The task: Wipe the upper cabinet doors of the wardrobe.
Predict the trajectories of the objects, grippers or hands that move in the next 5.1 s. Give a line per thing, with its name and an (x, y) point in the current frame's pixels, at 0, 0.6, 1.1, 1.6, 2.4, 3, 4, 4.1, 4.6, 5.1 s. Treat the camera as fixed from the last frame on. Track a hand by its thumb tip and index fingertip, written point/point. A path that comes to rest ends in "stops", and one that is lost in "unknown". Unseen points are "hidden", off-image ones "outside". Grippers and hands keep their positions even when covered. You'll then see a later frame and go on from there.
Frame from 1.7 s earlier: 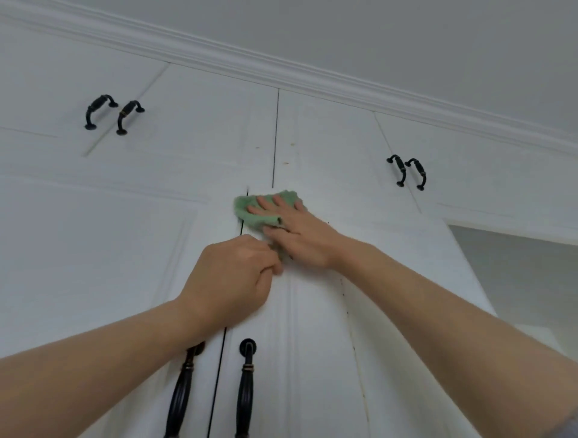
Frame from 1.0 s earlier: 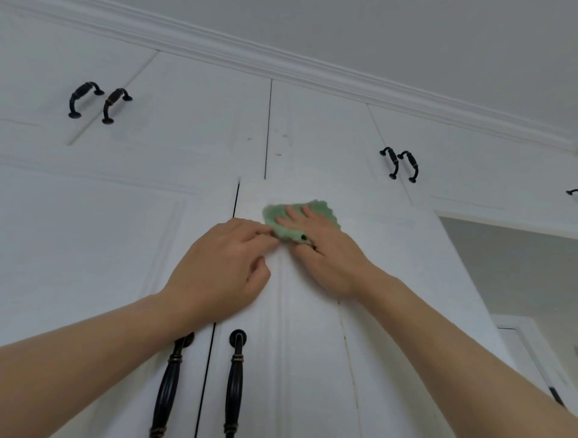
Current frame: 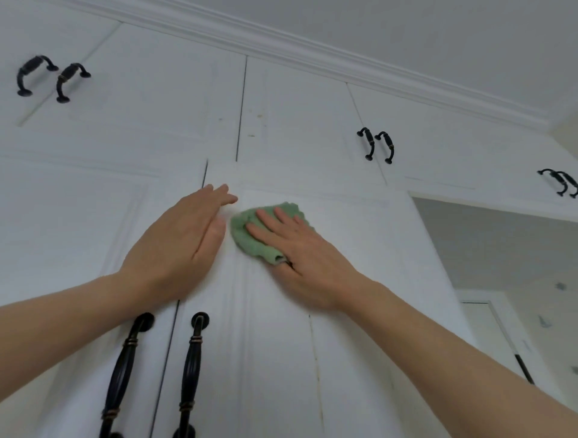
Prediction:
green cleaning cloth: (265, 231) (393, 222) (392, 199) (411, 236) (366, 268) (252, 322) (235, 231) (224, 238) (260, 391) outside
left hand: (218, 218)/(235, 195) (283, 248)/(273, 237) (284, 244)/(292, 232) (289, 248)/(293, 233) (223, 265)/(243, 245) (189, 262)/(227, 229) (154, 249)/(196, 229) (164, 248)/(200, 232) (231, 300)/(261, 282) (194, 342)/(213, 342)
right hand: (272, 249)/(256, 213) (385, 237)/(387, 209) (388, 211)/(390, 187) (404, 252)/(405, 221) (353, 290)/(352, 246) (254, 361)/(224, 304) (241, 248)/(227, 211) (223, 260)/(210, 221) outside/(231, 380) outside

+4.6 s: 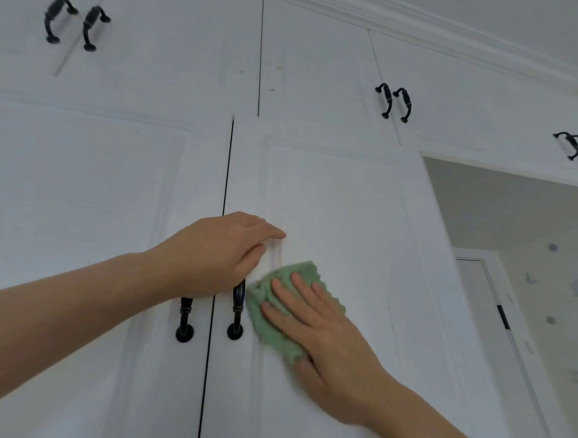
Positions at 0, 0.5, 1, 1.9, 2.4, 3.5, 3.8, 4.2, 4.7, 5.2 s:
green cleaning cloth: (287, 305) (276, 347) (282, 281) (381, 327) (434, 324) (475, 394) (464, 338) (483, 383) outside outside
left hand: (265, 238)/(287, 226) (240, 266)/(252, 269) (248, 279)/(261, 267) (333, 298)/(336, 285) (341, 298)/(345, 278) (390, 318)/(386, 290) (392, 317)/(390, 285) (391, 340)/(390, 326) (361, 379)/(366, 358) (301, 395)/(312, 372)
right hand: (292, 344)/(265, 297) (263, 411)/(242, 341) (290, 313)/(268, 270) (392, 364)/(372, 312) (435, 357)/(422, 307) (484, 425)/(459, 375) (474, 360)/(458, 340) (483, 390)/(468, 365) outside outside

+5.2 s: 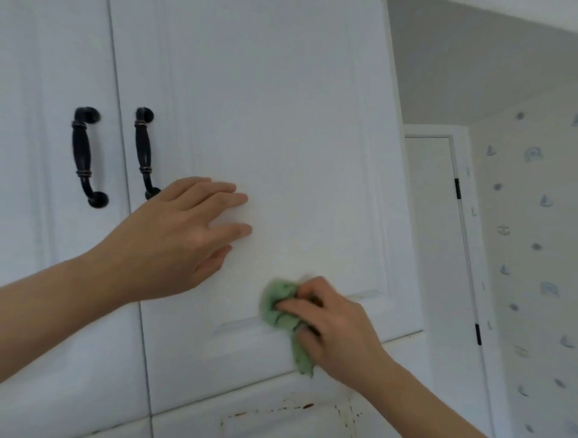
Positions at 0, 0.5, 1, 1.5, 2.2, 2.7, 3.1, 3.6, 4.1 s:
green cleaning cloth: (286, 312) (297, 203) (180, 258) (158, 370) (344, 312) (213, 350) (252, 350) (359, 308) (385, 294)
left hand: (225, 240)/(238, 223) (162, 250)/(176, 218) (124, 230)/(175, 203) (126, 233)/(178, 214) (231, 259)/(253, 241) (216, 251)/(242, 233) (270, 239)/(281, 222) (305, 221)/(317, 207) (301, 216)/(321, 206)
right hand: (294, 319)/(277, 301) (301, 209)/(297, 183) (188, 276)/(179, 249) (180, 387)/(156, 367) (354, 315)/(343, 309) (239, 357)/(229, 349) (280, 360)/(256, 347) (375, 316)/(361, 302) (391, 303)/(385, 292)

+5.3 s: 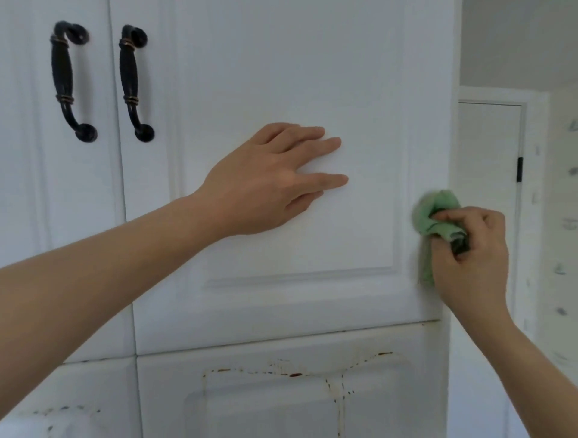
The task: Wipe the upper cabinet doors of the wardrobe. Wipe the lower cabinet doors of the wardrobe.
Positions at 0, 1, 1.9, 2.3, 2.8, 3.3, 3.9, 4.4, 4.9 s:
green cleaning cloth: (438, 226) (389, 300) (159, 360) (348, 337) (449, 336) outside outside outside outside
left hand: (316, 181)/(335, 170) (195, 242)/(224, 235) (165, 260)/(204, 255) (207, 275)/(237, 264) (212, 286)/(241, 267) outside/(167, 424) outside outside outside
right hand: (438, 232)/(434, 219) (382, 308)/(384, 285) (171, 382)/(158, 359) (363, 357)/(349, 337) (455, 345)/(440, 327) (263, 421)/(246, 419) outside outside outside

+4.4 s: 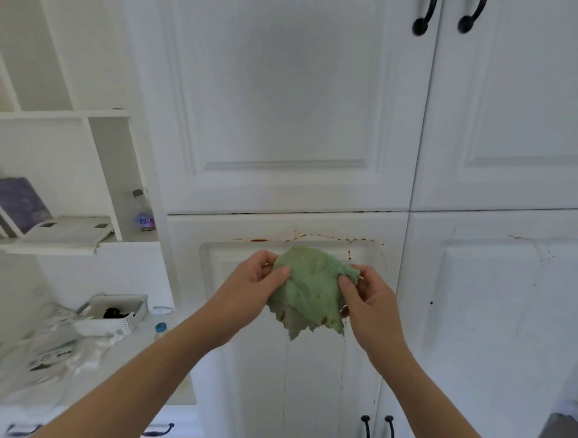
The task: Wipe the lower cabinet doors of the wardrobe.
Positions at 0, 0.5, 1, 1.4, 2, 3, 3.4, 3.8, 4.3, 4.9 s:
green cleaning cloth: (309, 289) (316, 303) (306, 306) (308, 312) (284, 335) (289, 318) (369, 298) (402, 223) (346, 225) (266, 241)
left hand: (285, 266)/(288, 274) (308, 261)/(329, 277) (324, 314)/(321, 289) (310, 317)/(304, 305) (281, 257)/(294, 265) (296, 307)/(270, 302) (299, 268)/(312, 258) (244, 220)/(260, 208) (232, 222)/(246, 210) (207, 213)/(228, 202)
right hand: (342, 276)/(338, 272) (325, 285)/(320, 284) (325, 297)/(302, 296) (331, 299)/(310, 301) (307, 302)/(286, 309) (314, 293)/(319, 292) (381, 273)/(382, 274) (390, 236)/(391, 217) (334, 232)/(342, 217) (267, 252)/(256, 245)

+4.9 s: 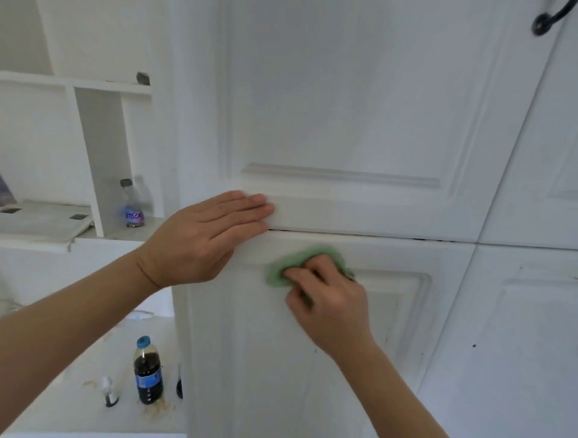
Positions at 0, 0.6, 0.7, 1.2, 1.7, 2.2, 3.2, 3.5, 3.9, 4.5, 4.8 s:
green cleaning cloth: (305, 264) (271, 238) (243, 260) (355, 271) (475, 264) (462, 262) (411, 285) (363, 308) (379, 299) (346, 285) (320, 289)
left hand: (239, 226)/(264, 213) (216, 220)/(243, 207) (213, 217)/(242, 206) (255, 242)/(272, 231) (333, 259)/(340, 236) (333, 257)/(345, 234) (302, 260)/(331, 253) (298, 260)/(331, 251) (298, 257)/(328, 242) (201, 248)/(235, 241) (207, 247)/(232, 239)
right hand: (304, 278)/(293, 268) (256, 251)/(251, 234) (241, 275)/(227, 264) (346, 284)/(341, 275) (466, 268)/(466, 256) (454, 270)/(450, 257) (398, 300)/(394, 286) (361, 314)/(354, 303) (373, 308)/(368, 292) (337, 289)/(335, 274) (320, 291)/(308, 280)

